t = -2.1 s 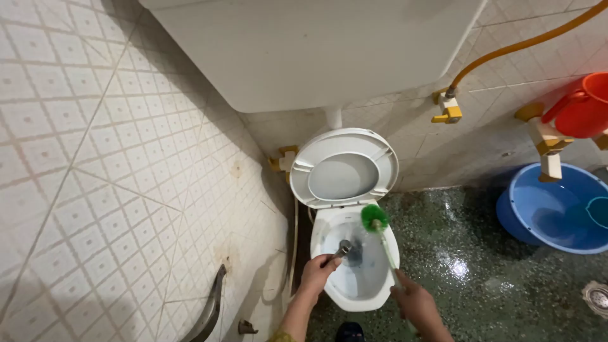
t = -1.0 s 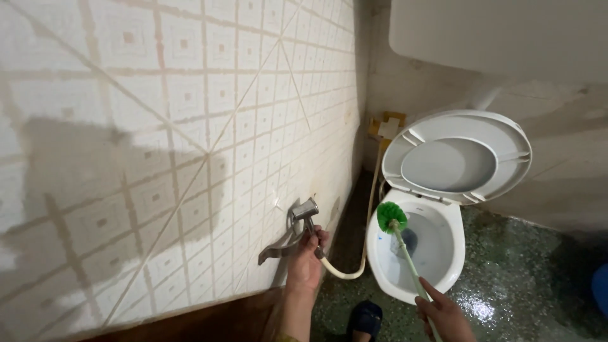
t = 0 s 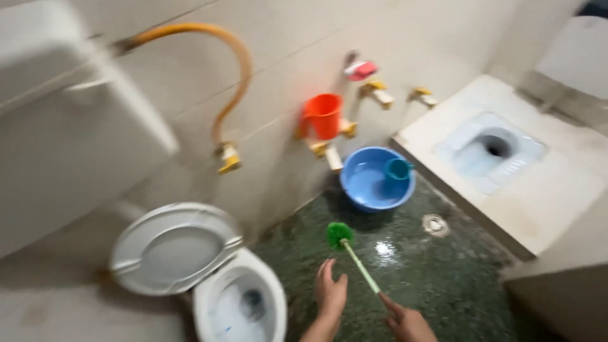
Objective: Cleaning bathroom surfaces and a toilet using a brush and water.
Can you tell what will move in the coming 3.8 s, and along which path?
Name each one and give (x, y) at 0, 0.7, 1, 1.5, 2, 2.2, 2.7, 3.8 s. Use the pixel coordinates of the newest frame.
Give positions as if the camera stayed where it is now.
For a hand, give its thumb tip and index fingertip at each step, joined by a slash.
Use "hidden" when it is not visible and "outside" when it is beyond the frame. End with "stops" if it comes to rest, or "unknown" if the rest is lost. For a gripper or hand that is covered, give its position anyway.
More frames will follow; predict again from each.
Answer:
green toilet brush: (355, 258) (573, 155) (594, 80) (545, 91) (539, 63) (526, 70) (520, 17) hidden
left hand: (343, 275)/(332, 260) (489, 178)/(487, 172) (520, 129)/(517, 127) (535, 95)/(530, 94) (496, 88)/(493, 88) (481, 107)/(479, 107) (500, 75)/(494, 78) (458, 121)/(455, 124)
right hand: (387, 319)/(383, 292) (575, 189)/(576, 183) (593, 116)/(597, 111) (552, 113)/(550, 112) (544, 63)/(537, 67) (533, 70)/(527, 71) (531, 16)/(521, 26) (461, 109)/(454, 118)

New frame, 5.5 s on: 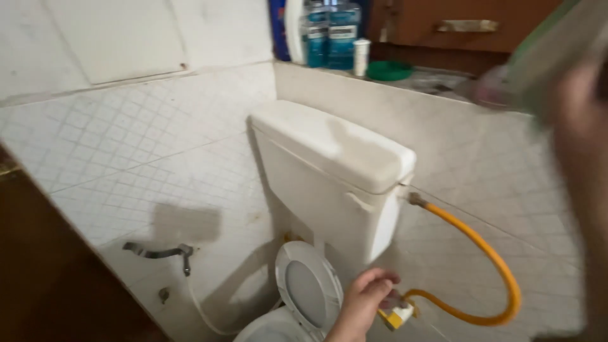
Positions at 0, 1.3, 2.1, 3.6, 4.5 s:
chrome bidet sprayer: (187, 258) (232, 208) (257, 159) (246, 142) (258, 116)
green scrub pad: (556, 52) hidden (305, 139) (322, 132) (393, 139)
left hand: (387, 282)/(393, 278) (221, 206)/(234, 212) (246, 155)/(259, 161) (240, 136)/(250, 152) (257, 107)/(264, 124)

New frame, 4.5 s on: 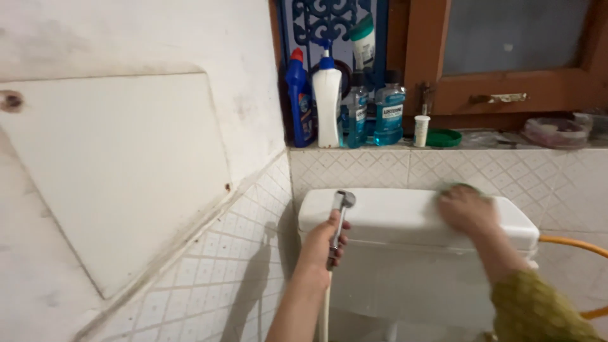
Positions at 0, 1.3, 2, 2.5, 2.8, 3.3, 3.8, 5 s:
chrome bidet sprayer: (339, 222) (308, 185) (310, 179) (308, 201) (309, 206) (324, 233) (333, 254) (366, 295)
green scrub pad: (460, 195) (355, 188) (348, 186) (347, 185) (347, 186) (341, 188) (366, 244) (344, 283)
left hand: (333, 212)/(346, 229) (308, 193)/(317, 201) (311, 187)/(318, 197) (313, 207)/(308, 215) (315, 215)/(307, 217) (322, 247)/(326, 253) (332, 265)/(342, 272) (361, 310)/(369, 317)
right hand: (439, 197)/(444, 190) (349, 195)/(352, 185) (337, 194)/(339, 184) (337, 195)/(338, 183) (336, 195)/(338, 185) (325, 201)/(327, 190) (379, 267)/(364, 248) (362, 307)/(342, 286)

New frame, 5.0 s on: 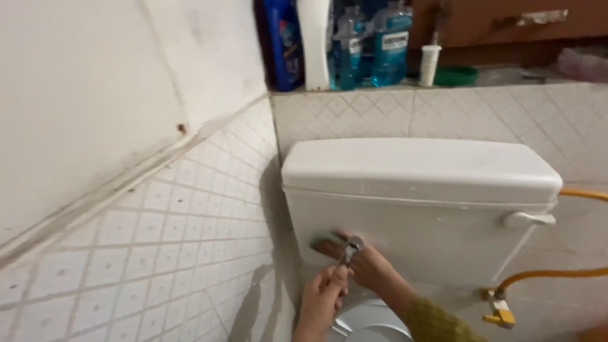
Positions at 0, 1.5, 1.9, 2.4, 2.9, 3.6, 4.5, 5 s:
chrome bidet sprayer: (349, 255) (483, 207) (454, 240) (349, 235) (329, 232) hidden (312, 177) (296, 259)
green scrub pad: (328, 243) (531, 158) (484, 255) (384, 275) (332, 239) (505, 146) (390, 227) (331, 269)
left hand: (342, 270)/(351, 277) (461, 217)/(454, 232) (434, 250)/(428, 267) (337, 253)/(341, 260) (315, 248)/(323, 253) (369, 189)/(374, 203) (309, 173)/(319, 189) (306, 270)/(311, 271)
right hand: (346, 267)/(326, 246) (525, 170)/(530, 161) (455, 246)/(482, 247) (386, 254)/(395, 268) (338, 229)/(328, 236) (471, 151)/(482, 142) (317, 176)/(321, 180) (326, 251)/(325, 232)

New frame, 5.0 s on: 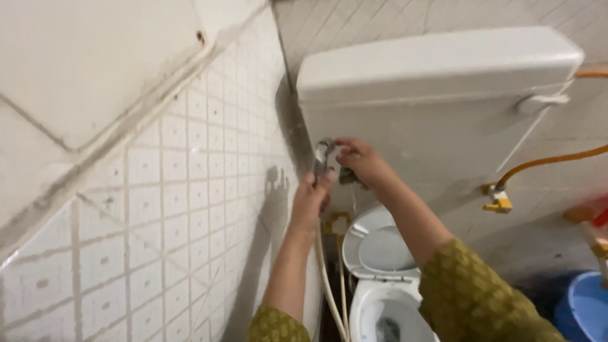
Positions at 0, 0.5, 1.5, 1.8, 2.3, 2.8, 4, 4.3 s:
chrome bidet sprayer: (322, 161) (318, 282) (291, 320) stops
green scrub pad: (349, 176) (332, 295) outside outside outside outside outside outside
left hand: (328, 176)/(332, 178) (328, 295)/(329, 288) outside/(463, 339) outside outside outside outside outside
right hand: (343, 161)/(340, 144) (317, 292)/(310, 273) (478, 326)/(463, 316) outside outside outside outside outside

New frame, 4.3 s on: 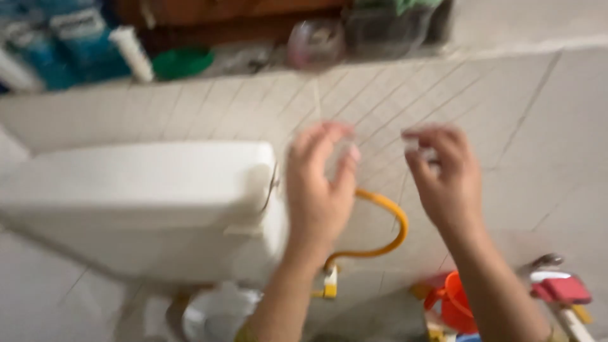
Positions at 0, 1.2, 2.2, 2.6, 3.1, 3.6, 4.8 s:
left hand: (353, 153)/(347, 133) outside outside outside outside outside outside
right hand: (409, 150)/(406, 135) outside outside outside outside outside outside

